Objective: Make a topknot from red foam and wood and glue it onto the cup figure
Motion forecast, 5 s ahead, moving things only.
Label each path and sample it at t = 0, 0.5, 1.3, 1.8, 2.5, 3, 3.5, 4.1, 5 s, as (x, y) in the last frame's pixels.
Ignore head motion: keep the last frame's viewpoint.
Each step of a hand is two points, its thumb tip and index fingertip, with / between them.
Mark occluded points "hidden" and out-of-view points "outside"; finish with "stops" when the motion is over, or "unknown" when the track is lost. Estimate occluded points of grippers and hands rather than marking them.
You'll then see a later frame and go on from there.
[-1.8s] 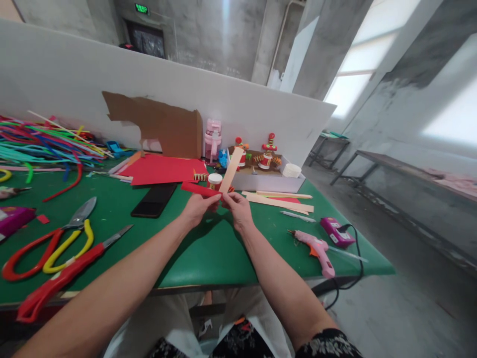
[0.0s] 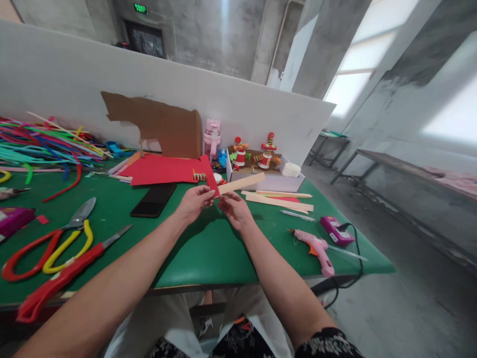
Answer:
left hand: (221, 191)/(212, 193) (224, 196)/(215, 197) (226, 197)/(220, 198) (228, 199)/(226, 196) (226, 196)/(216, 198) (225, 194)/(221, 197) (225, 196)/(220, 199) (227, 196)/(223, 194) (226, 200)/(222, 198)
right hand: (219, 195)/(224, 194) (219, 194)/(221, 195) (221, 193)/(222, 197) (229, 190)/(226, 192) (223, 190)/(223, 195) (221, 192)/(224, 195) (222, 191)/(226, 195) (219, 194)/(226, 198) (220, 194)/(223, 196)

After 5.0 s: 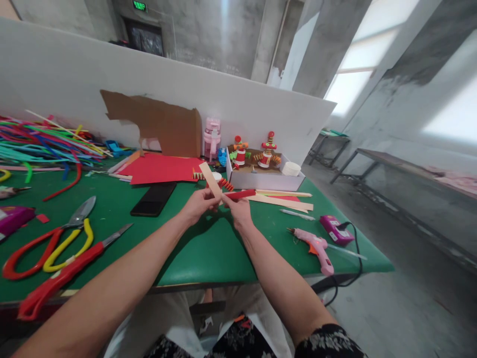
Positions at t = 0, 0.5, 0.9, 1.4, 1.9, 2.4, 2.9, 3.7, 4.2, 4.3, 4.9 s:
right hand: (220, 193)/(223, 194) (221, 192)/(223, 195) (253, 180)/(252, 182) (223, 190)/(223, 194) (230, 182)/(225, 194) (220, 190)/(221, 195) (220, 192)/(220, 197) (227, 187)/(227, 190) (221, 190)/(222, 193) (221, 191)/(222, 194) (218, 193)/(219, 194)

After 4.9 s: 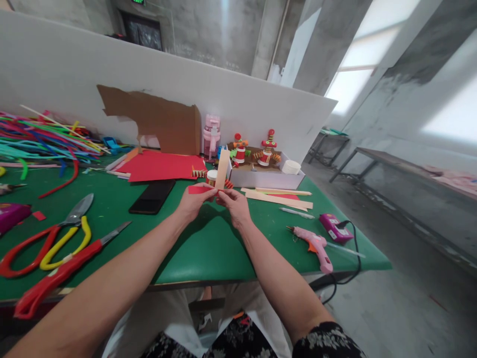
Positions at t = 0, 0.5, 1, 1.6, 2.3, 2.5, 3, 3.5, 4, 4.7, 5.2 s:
joined red and tan strips: (219, 185) (216, 186) (209, 186) (215, 201) (219, 203) (220, 207) (218, 214) (221, 186) (222, 193) (225, 192) (228, 191)
left hand: (221, 189)/(215, 190) (214, 191)/(211, 191) (216, 196)/(214, 191) (216, 194)/(219, 195) (209, 187)/(218, 185) (216, 194)/(217, 195) (217, 200)/(212, 201) (216, 183)/(213, 185) (222, 188)/(218, 188) (220, 192)/(223, 186) (223, 194)/(225, 197)

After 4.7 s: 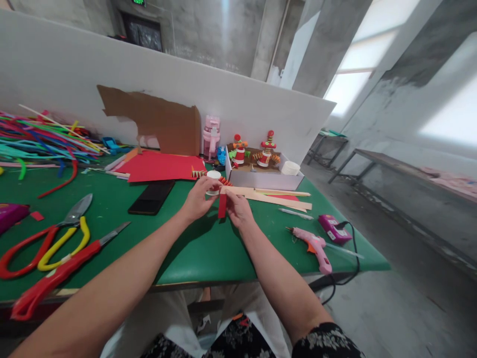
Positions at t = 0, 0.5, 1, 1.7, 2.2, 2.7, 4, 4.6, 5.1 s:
joined red and tan strips: (224, 193) (227, 192) (222, 189) (223, 190) (219, 186) (220, 186) (218, 197) (218, 206) (223, 185)
left hand: (219, 193)/(222, 186) (223, 195)/(225, 197) (222, 190)/(215, 192) (222, 191)/(218, 189) (223, 190)/(215, 190) (223, 190)/(215, 190) (219, 196)/(218, 192) (218, 196)/(218, 191) (229, 198)/(228, 190)
right hand: (224, 188)/(225, 189) (223, 190)/(223, 190) (220, 191)/(220, 190) (217, 194)/(220, 192) (214, 193)/(220, 197) (216, 192)/(220, 195) (218, 194)/(219, 196) (218, 194)/(220, 196) (225, 188)/(229, 189)

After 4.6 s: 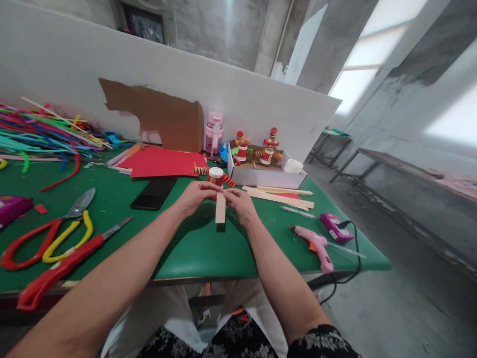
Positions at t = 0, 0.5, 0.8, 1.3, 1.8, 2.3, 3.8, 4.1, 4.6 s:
joined red and tan strips: (221, 203) (226, 182) (220, 184) stops
left hand: (221, 193)/(221, 188) (231, 196)/(230, 187) (224, 184)/(224, 186) (224, 188)/(222, 188) (226, 190)/(220, 192) stops
right hand: (220, 191)/(222, 193) (228, 185)/(232, 186) (220, 189)/(225, 191) (223, 188)/(225, 189) (221, 189)/(223, 192) (221, 189)/(226, 193) (216, 193)/(221, 196) (222, 188)/(223, 193) (220, 189)/(223, 193)

